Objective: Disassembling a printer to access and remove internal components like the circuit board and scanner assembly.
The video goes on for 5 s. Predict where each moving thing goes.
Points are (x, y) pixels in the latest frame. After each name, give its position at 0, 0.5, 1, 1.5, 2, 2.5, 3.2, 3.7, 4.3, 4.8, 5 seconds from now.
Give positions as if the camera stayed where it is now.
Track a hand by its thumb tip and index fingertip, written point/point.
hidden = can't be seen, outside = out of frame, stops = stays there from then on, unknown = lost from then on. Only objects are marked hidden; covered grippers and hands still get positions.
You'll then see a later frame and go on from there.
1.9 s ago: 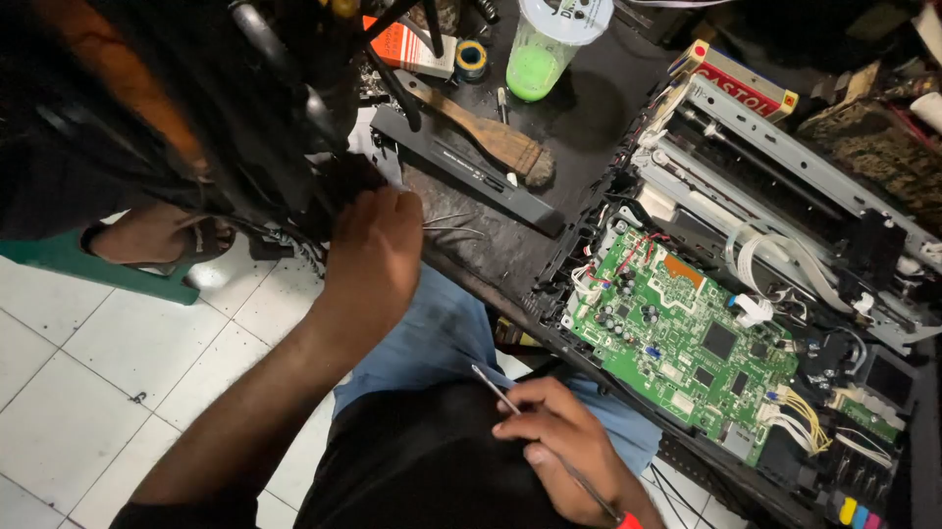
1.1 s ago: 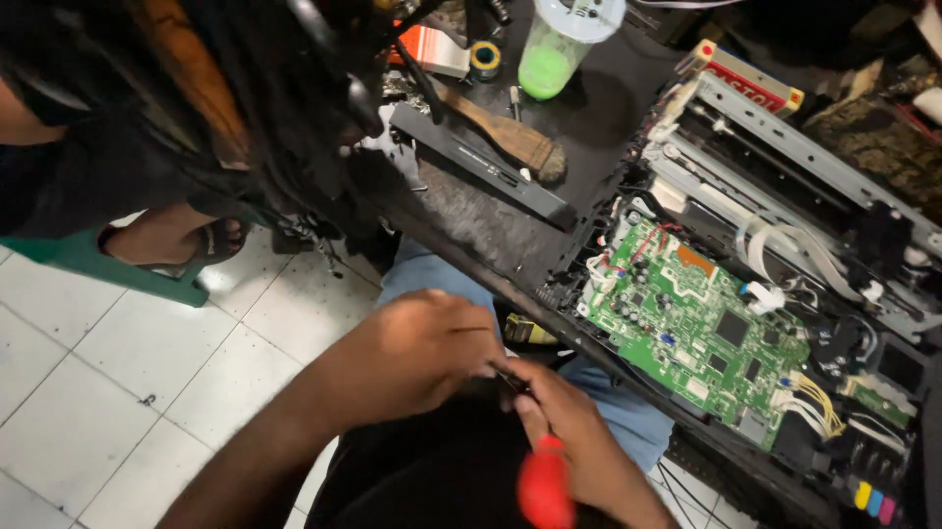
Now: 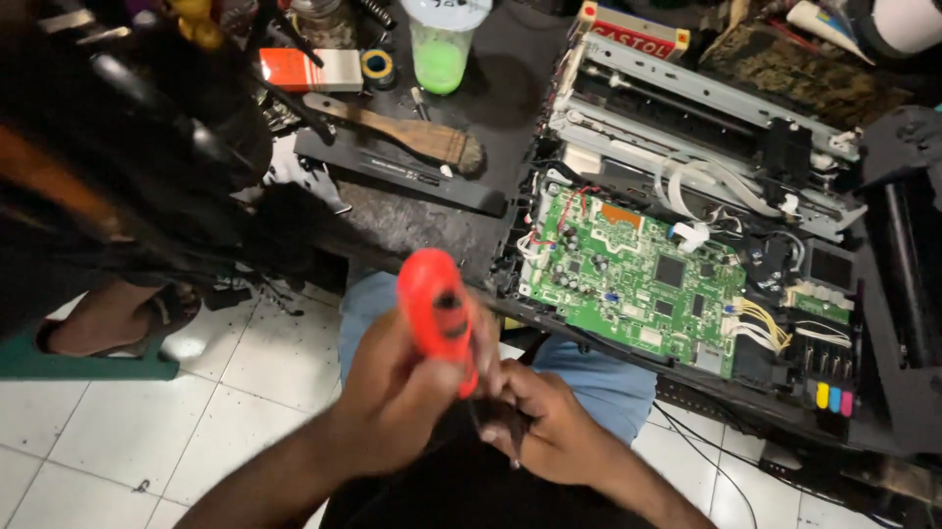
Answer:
red-handled screwdriver: (456, 367) (460, 287) (459, 296) (460, 286) (470, 236) (474, 235) (469, 231) (469, 231) (471, 199) (473, 181) (468, 179)
metal tweezers: (498, 382) (496, 340) (488, 335) (487, 322) (490, 274) (497, 288) (468, 327) (473, 342) (475, 350) (471, 360) (529, 390)
long black plastic strip: (400, 175) (400, 175) (403, 171) (410, 154) (424, 179) (408, 162) stops
left hand: (465, 355)/(483, 359) (469, 231)/(485, 240) (384, 171)/(402, 170) (374, 151)/(390, 163) (395, 170)/(421, 156) (371, 233)/(355, 174) (358, 231)/(352, 184) (435, 326)/(415, 340) (442, 279)/(418, 310) (427, 245)/(405, 252) (398, 251)/(391, 234)
right hand: (479, 426)/(491, 412) (440, 382)/(440, 401) (435, 365)/(435, 388) (440, 337)/(437, 361) (438, 286)/(428, 296) (459, 307)/(442, 286) (452, 356)/(434, 341) (460, 365)/(435, 360) (453, 365)/(436, 375) (454, 372)/(439, 381) (505, 379)/(481, 397)

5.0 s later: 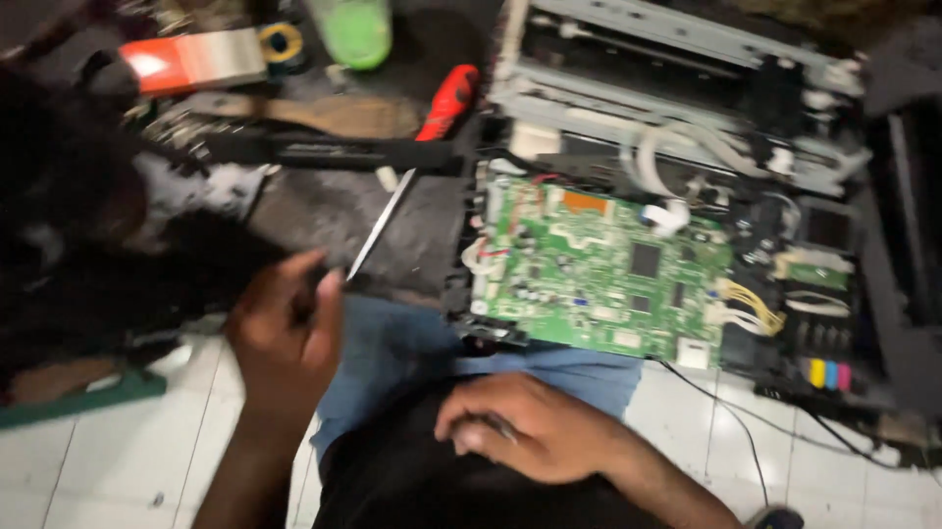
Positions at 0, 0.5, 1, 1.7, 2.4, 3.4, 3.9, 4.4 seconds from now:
metal tweezers: (493, 425) (771, 485) (626, 420) hidden hidden hidden hidden hidden
left hand: (332, 278)/(321, 259) (364, 383)/(346, 313) (385, 416)/(409, 392) (379, 421)/(407, 375) (539, 191)/(516, 205) (514, 196)/(521, 212) (502, 226)/(543, 185) (388, 368)/(407, 343)
right hand: (457, 431)/(440, 441) (718, 476)/(686, 475) (604, 421)/(610, 422) (593, 411)/(594, 422) (605, 394)/(601, 398) (590, 408)/(595, 423) (596, 398)/(587, 388) (659, 431)/(641, 412)

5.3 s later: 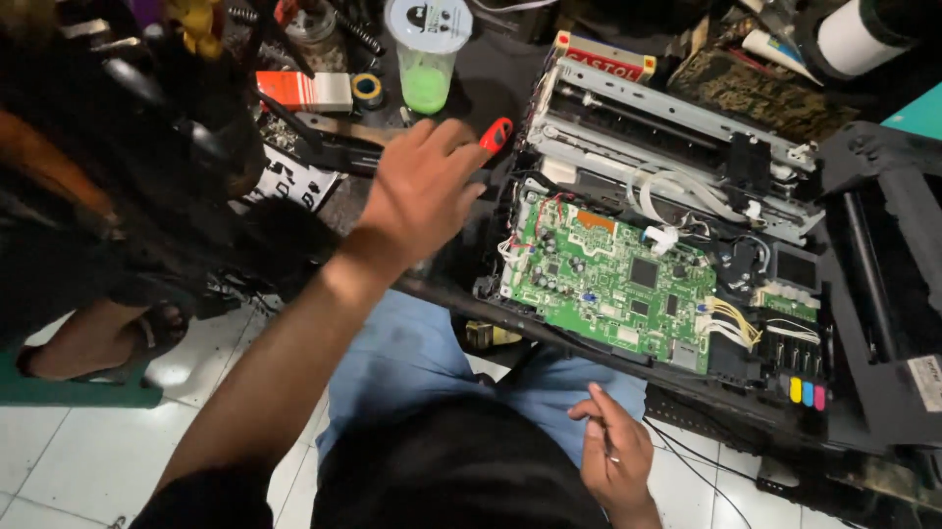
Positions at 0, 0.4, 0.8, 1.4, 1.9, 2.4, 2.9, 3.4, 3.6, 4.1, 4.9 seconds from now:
red-handled screwdriver: (474, 165) (474, 165) (474, 165) (474, 165) (474, 165) (449, 187) (450, 198) (447, 213) (442, 200) (460, 194) (463, 188)
metal tweezers: (609, 445) (639, 430) (646, 435) (667, 441) (584, 435) (588, 426) (592, 422) (577, 422) (575, 425) (574, 422) (552, 173)
left hand: (476, 190)/(481, 160) (574, 55)/(568, 47) (585, 11)/(600, 72) (455, 367)/(457, 356) (450, 209)/(444, 181) (424, 198)/(423, 217) (459, 210)/(458, 228) (445, 222)/(450, 214) (432, 206)/(446, 224) (457, 195)/(468, 223) (451, 189)/(475, 214)
right hand: (593, 423)/(597, 387) (614, 414)/(611, 372) (620, 423)/(620, 378) (644, 429)/(620, 401) (561, 424)/(542, 407) (566, 418)/(544, 405) (571, 416)/(547, 406) (557, 419)/(536, 417) (554, 419)/(533, 418) (552, 417)/(533, 418) (554, 187)/(542, 122)

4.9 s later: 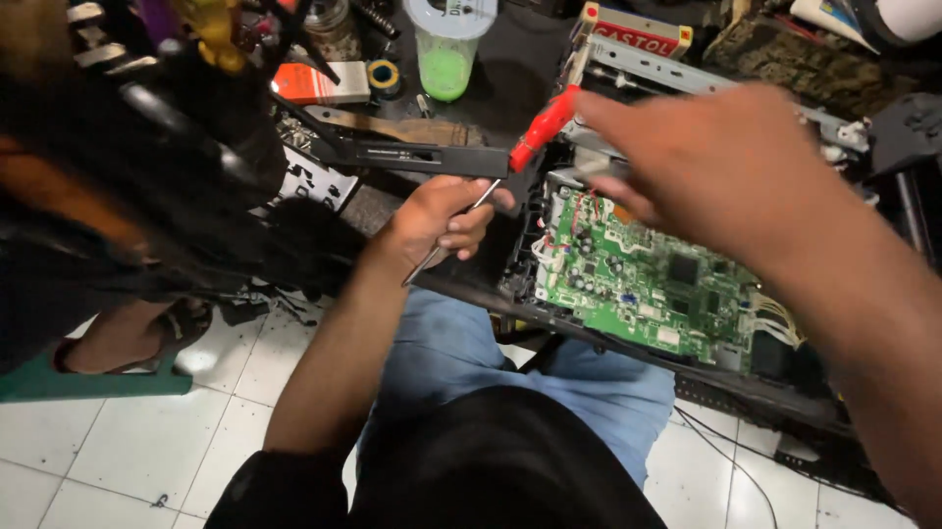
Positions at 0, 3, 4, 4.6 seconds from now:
red-handled screwdriver: (497, 181) (802, 449) (883, 403) (920, 334)
metal tweezers: (599, 168) hidden (835, 445) (884, 382)
printer chassis with green circuit board: hidden (651, 217) (632, 249) (631, 256)
left hand: (486, 183)/(510, 207) (724, 79)/(668, 73) (676, 118)/(634, 87) (609, 149)/(549, 124)
right hand: (601, 183)/(589, 113) (699, 457)/(694, 450) (771, 433)/(767, 424) (829, 377)/(820, 367)

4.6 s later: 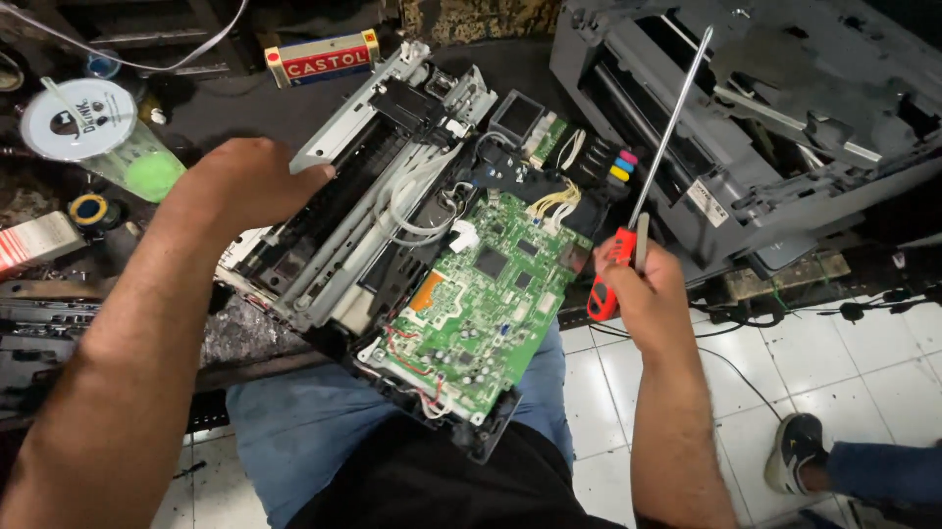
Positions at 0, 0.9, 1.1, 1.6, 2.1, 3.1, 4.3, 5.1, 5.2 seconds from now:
red-handled screwdriver: (645, 191) (630, 180) (627, 183) (625, 182) (622, 184) (619, 185) (636, 205) (634, 170) (618, 150)
metal tweezers: (642, 244) (627, 237) (625, 239) (622, 239) (621, 241) (618, 241) (650, 251) (654, 215) (639, 189)
printer chassis with green circuit board: (439, 240) (445, 247) (442, 243) (441, 245) (439, 243) (440, 245) (449, 236) (470, 244) (461, 231)
left hand: (331, 169)/(280, 170) (474, 134)/(482, 140) (475, 146)/(487, 140) (478, 149)/(483, 137) (479, 160)/(488, 153) (501, 134)/(505, 141) (243, 218)/(221, 248) (288, 302)/(289, 314) (288, 303)/(292, 303)
right hand: (605, 263)/(599, 257) (596, 255)/(597, 264) (597, 260)/(593, 266) (591, 261)/(590, 267) (589, 260)/(587, 267) (587, 260)/(585, 264) (606, 274)/(600, 276) (615, 238)/(607, 243) (601, 215)/(594, 216)

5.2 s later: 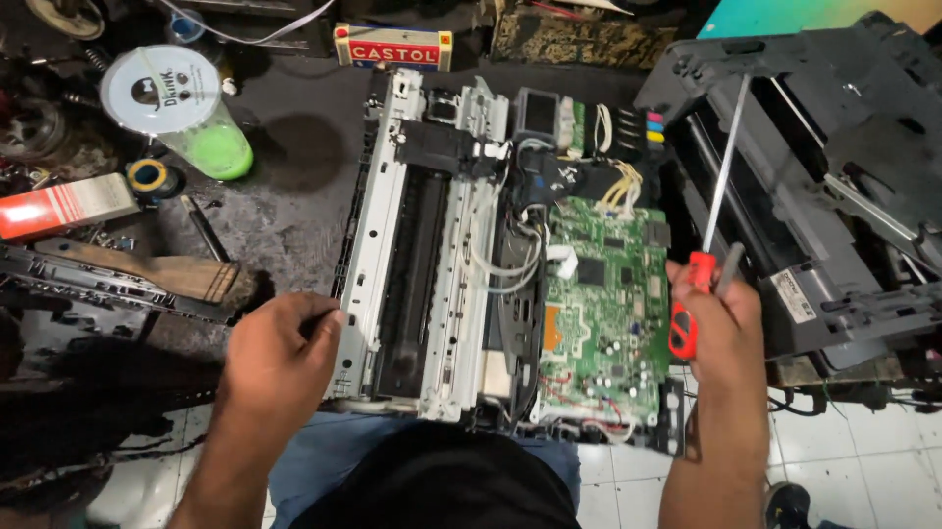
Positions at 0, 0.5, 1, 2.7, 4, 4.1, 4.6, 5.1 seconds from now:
red-handled screwdriver: (712, 223) (663, 163) (777, 288) hidden (800, 403) (814, 382) (826, 326) (794, 360)
metal tweezers: (727, 269) (674, 204) hidden hidden (185, 247) stops
printer chassis with green circuit board: (511, 257) (480, 210) (459, 213) (487, 214) stops
left hand: (337, 315)/(338, 312) (309, 291)/(310, 289) (287, 295)/(273, 276) (163, 303)/(167, 303) (249, 437)/(245, 465) (301, 469)/(283, 470) (321, 498)/(353, 453) (313, 505)/(345, 459)
right hand: (677, 285)/(670, 284) (646, 222)/(638, 217) (728, 380)/(733, 352) (657, 414)/(650, 398) (747, 428)/(730, 407) (751, 409)/(776, 370) (794, 381)/(871, 378) (776, 405)/(804, 393)

